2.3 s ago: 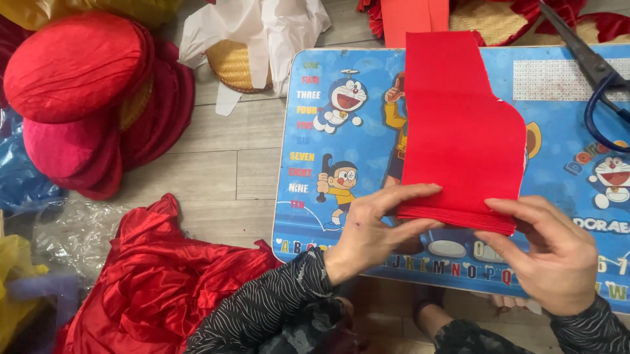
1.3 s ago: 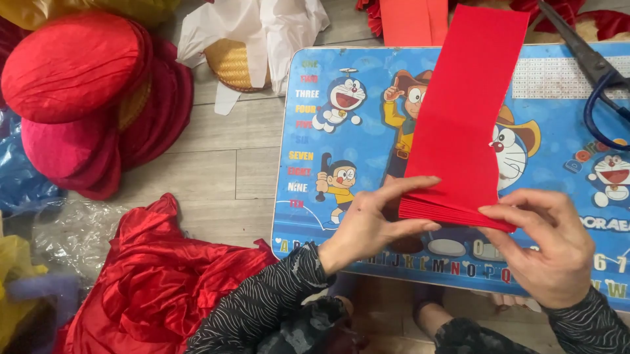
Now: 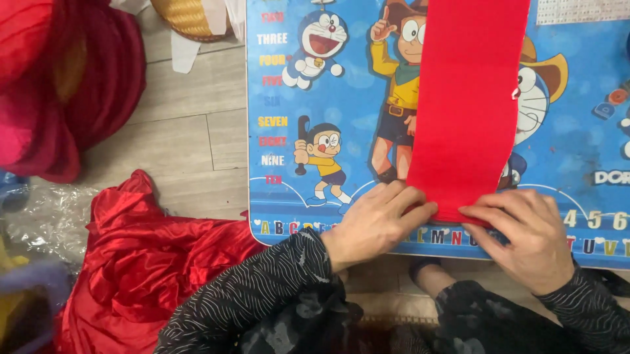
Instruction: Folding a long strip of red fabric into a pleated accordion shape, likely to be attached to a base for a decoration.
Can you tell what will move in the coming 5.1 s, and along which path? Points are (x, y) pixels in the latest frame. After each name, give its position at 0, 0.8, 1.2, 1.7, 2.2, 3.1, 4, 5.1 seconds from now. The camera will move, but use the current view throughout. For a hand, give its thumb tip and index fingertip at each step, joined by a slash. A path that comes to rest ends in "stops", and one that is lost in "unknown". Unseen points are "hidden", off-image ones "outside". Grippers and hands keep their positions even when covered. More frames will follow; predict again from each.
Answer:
long red pleated fabric strip: (467, 103) (460, 119) (462, 116) (458, 110) (450, 104) (428, 108) (422, 112) (471, 103)
left hand: (418, 219)/(433, 202) (420, 215)/(429, 203) (422, 208)/(434, 181) (436, 210)/(441, 180) (447, 184)/(460, 157) (423, 211)/(453, 113) (407, 216)/(422, 177) (412, 235)/(423, 206)
right hand: (472, 228)/(468, 211) (468, 229)/(467, 209) (474, 213)/(467, 199) (483, 207)/(477, 183) (523, 174)/(504, 143) (523, 203)/(492, 178) (495, 203)/(500, 178) (502, 229)/(518, 202)

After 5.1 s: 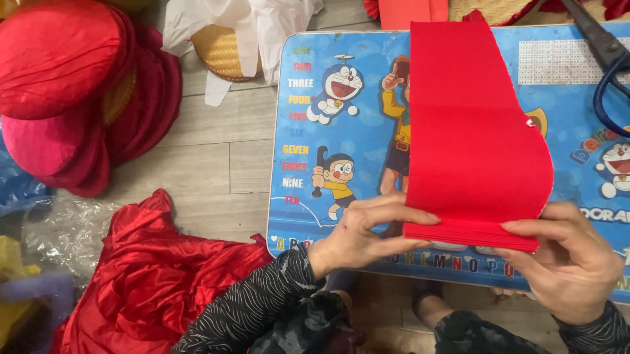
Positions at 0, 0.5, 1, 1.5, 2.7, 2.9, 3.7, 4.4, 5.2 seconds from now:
long red pleated fabric strip: (471, 140) (479, 133) (467, 130) (456, 131) (451, 130) (452, 133) (462, 137) stops
left hand: (422, 246)/(432, 220) (427, 227)/(404, 149) (428, 227)/(438, 191) (428, 231)/(442, 204) (429, 237)/(441, 201) (427, 237)/(438, 205) (430, 236)/(434, 209) (436, 233)/(439, 196) (435, 234)/(440, 203)
right hand: (501, 252)/(513, 227) (504, 239)/(547, 175) (505, 235)/(561, 169) (501, 240)/(514, 205) (489, 244)/(499, 215) (491, 241)/(499, 220) (489, 244)/(498, 216) (497, 240)/(510, 200) (495, 237)/(506, 216)

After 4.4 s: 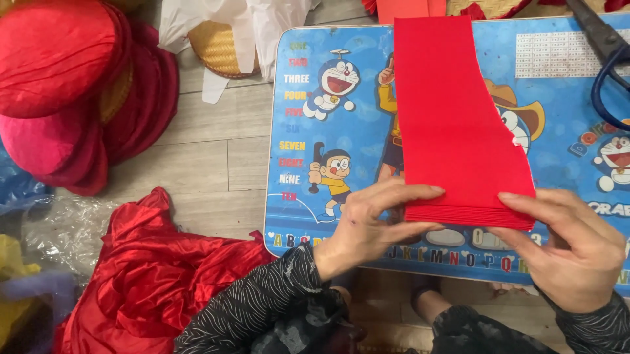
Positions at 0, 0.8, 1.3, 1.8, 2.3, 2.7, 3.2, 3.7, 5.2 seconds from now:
long red pleated fabric strip: (453, 130) (458, 131) (451, 139) (445, 138) (455, 138) (453, 140) (479, 139) (475, 146) (467, 140)
left hand: (433, 229)/(436, 191) (433, 230)/(438, 198) (427, 243)/(438, 217) (431, 243)/(439, 212) (428, 245)/(440, 217) (431, 243)/(439, 216) (434, 244)/(443, 215) (435, 242)/(441, 216) (433, 234)/(443, 185)
right hand: (495, 235)/(509, 195) (493, 232)/(505, 211) (489, 242)/(507, 217) (482, 245)/(484, 218) (491, 248)/(505, 223) (499, 248)/(501, 217) (506, 252)/(517, 223) (504, 248)/(516, 219) (499, 235)/(516, 218)

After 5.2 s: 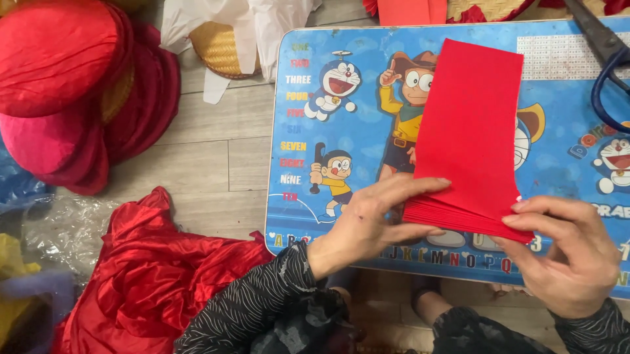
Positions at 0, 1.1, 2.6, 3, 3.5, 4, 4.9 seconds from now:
long red pleated fabric strip: (469, 142) (455, 128) (448, 162) (453, 161) (474, 146) (500, 148) (489, 148)
left hand: (434, 234)/(445, 186) (431, 238)/(439, 211) (436, 248)/(443, 207) (431, 232)/(436, 202) (441, 225)/(447, 192) (454, 233)/(461, 203) (455, 220)/(467, 205)
right hand: (500, 237)/(517, 219) (491, 243)/(501, 209) (497, 246)/(507, 217) (497, 246)/(511, 215) (506, 234)/(507, 208) (500, 244)/(503, 220) (493, 238)/(495, 216)

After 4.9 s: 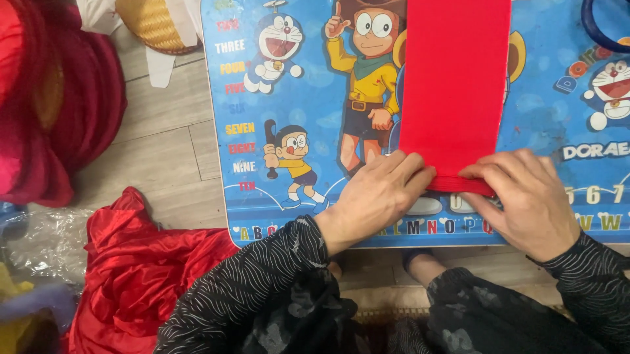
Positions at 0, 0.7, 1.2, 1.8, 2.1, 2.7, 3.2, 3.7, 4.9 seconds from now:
long red pleated fabric strip: (454, 94) (455, 94) (456, 87) (461, 79) (479, 187) (368, 52) (360, 88) (400, 80) (460, 36)
left hand: (419, 187)/(431, 168) (423, 183)/(425, 171) (424, 174)/(432, 154) (442, 162)/(455, 140) (474, 215)/(476, 198) (365, 133)/(367, 102) (371, 151)/(375, 133) (385, 164)/(388, 145) (367, 168)/(382, 156)
right hand: (468, 196)/(469, 171) (473, 195)/(479, 178) (476, 184)/(476, 165) (478, 167)/(479, 142) (552, 195)/(521, 169) (426, 174)/(448, 143) (421, 158)/(413, 101) (442, 152)/(435, 134) (452, 163)/(439, 139)

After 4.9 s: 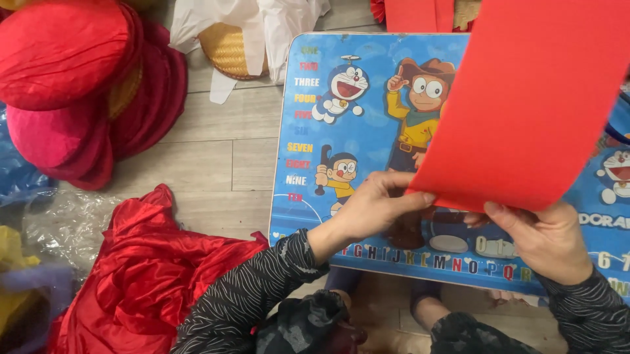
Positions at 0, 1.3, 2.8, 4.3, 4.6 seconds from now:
long red pleated fabric strip: (517, 113) (443, 201) (455, 203) (443, 204) (442, 206)
left hand: (425, 200)/(439, 194) (424, 183)/(435, 156) (412, 195)/(418, 168) (416, 192)/(440, 181) (415, 197)/(439, 181)
right hand: (492, 212)/(483, 190) (484, 192)/(498, 161) (496, 203)/(501, 184) (489, 202)/(482, 187) (484, 215)/(480, 188)

